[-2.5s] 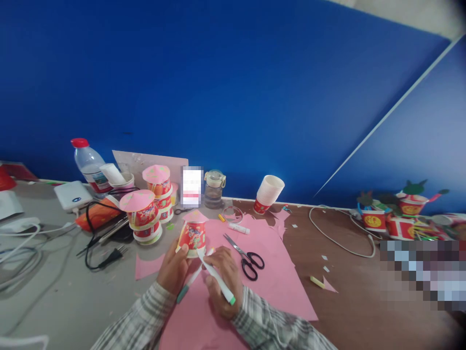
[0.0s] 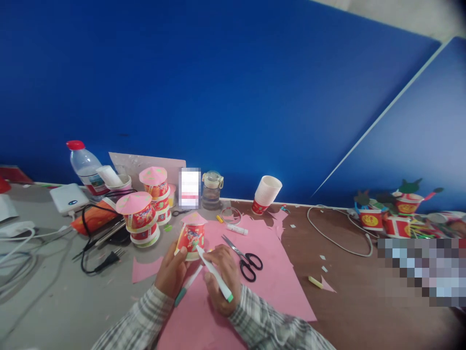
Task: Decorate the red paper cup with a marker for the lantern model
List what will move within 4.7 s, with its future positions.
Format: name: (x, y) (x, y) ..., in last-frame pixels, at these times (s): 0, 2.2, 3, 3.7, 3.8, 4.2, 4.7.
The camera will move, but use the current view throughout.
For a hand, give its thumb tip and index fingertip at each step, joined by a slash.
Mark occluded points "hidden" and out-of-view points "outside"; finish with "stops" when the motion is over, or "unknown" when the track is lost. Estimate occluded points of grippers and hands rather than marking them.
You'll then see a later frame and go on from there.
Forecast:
white marker with green end: (216, 275) (216, 288) (214, 285) (215, 283) (216, 282) (217, 280) (220, 278)
right hand: (207, 270)/(202, 259) (206, 288)/(196, 270) (203, 279)/(197, 268) (206, 276)/(199, 267) (206, 276)/(199, 267) (208, 273)/(201, 266) (212, 270)/(205, 262)

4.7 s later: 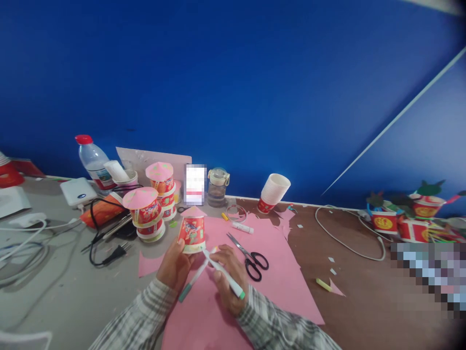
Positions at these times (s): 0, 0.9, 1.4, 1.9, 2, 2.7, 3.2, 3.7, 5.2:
red paper cup with pink cone roof: (193, 231) (194, 232) (193, 231) (194, 232) (194, 232) (194, 231) (194, 233) (193, 231) (203, 231)
white marker with green end: (226, 276) (221, 280) (223, 277) (224, 279) (225, 274) (224, 276) (226, 275) (224, 276) (232, 257)
right hand: (217, 268)/(210, 259) (213, 274)/(206, 265) (214, 270)/(208, 261) (214, 270)/(207, 262) (216, 268)/(208, 260) (217, 266)/(209, 260) (218, 265)/(210, 258) (217, 268)/(208, 263) (223, 255)/(222, 238)

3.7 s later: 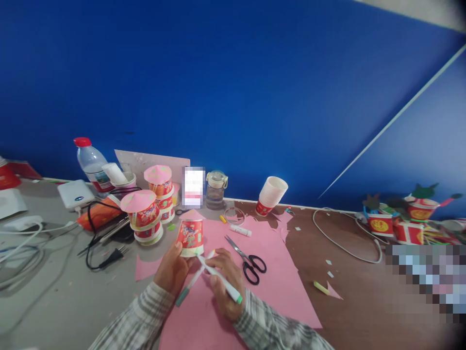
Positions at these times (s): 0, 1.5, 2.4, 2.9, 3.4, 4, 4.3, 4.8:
red paper cup with pink cone roof: (191, 234) (201, 234) (198, 234) (197, 233) (197, 233) (198, 234) (200, 236) (202, 238)
white marker with green end: (221, 280) (230, 260) (228, 277) (215, 294) (214, 293) (228, 278) (228, 270) (227, 273)
right hand: (214, 272)/(206, 267) (221, 259)/(220, 241) (221, 285)/(215, 261) (204, 294)/(200, 276) (203, 289)/(200, 275) (219, 273)/(212, 262) (219, 265)/(214, 256) (216, 265)/(212, 259)

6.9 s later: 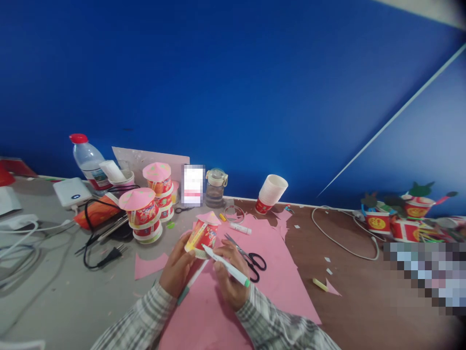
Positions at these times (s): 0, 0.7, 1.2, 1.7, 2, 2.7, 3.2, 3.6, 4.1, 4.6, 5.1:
white marker with green end: (227, 266) (233, 259) (234, 258) (232, 264) (232, 263) (234, 262) (232, 261) (231, 264) (230, 265) (225, 278) (225, 270)
right hand: (219, 259)/(212, 254) (225, 252)/(219, 249) (225, 252)/(219, 247) (223, 255)/(217, 252) (223, 255)/(217, 252) (225, 254)/(219, 249) (224, 254)/(217, 250) (221, 256)/(216, 252) (221, 258)/(215, 254) (213, 269)/(208, 263) (216, 261)/(210, 256)

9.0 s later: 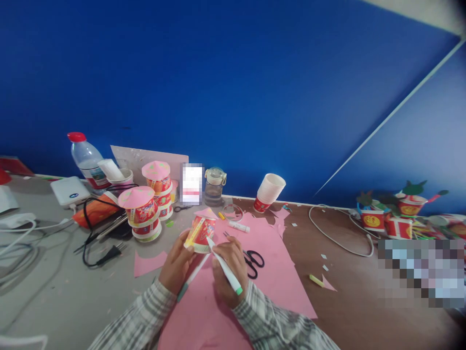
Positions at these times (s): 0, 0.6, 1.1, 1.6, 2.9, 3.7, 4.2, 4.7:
white marker with green end: (225, 267) (221, 266) (222, 271) (227, 255) (237, 254) (256, 246) (238, 254) (252, 231)
right hand: (215, 258)/(211, 252) (212, 257)/(207, 250) (211, 261)/(206, 253) (219, 252)/(216, 239) (228, 257)/(234, 238) (248, 245)/(246, 231) (234, 254)/(231, 238) (247, 236)/(248, 218)

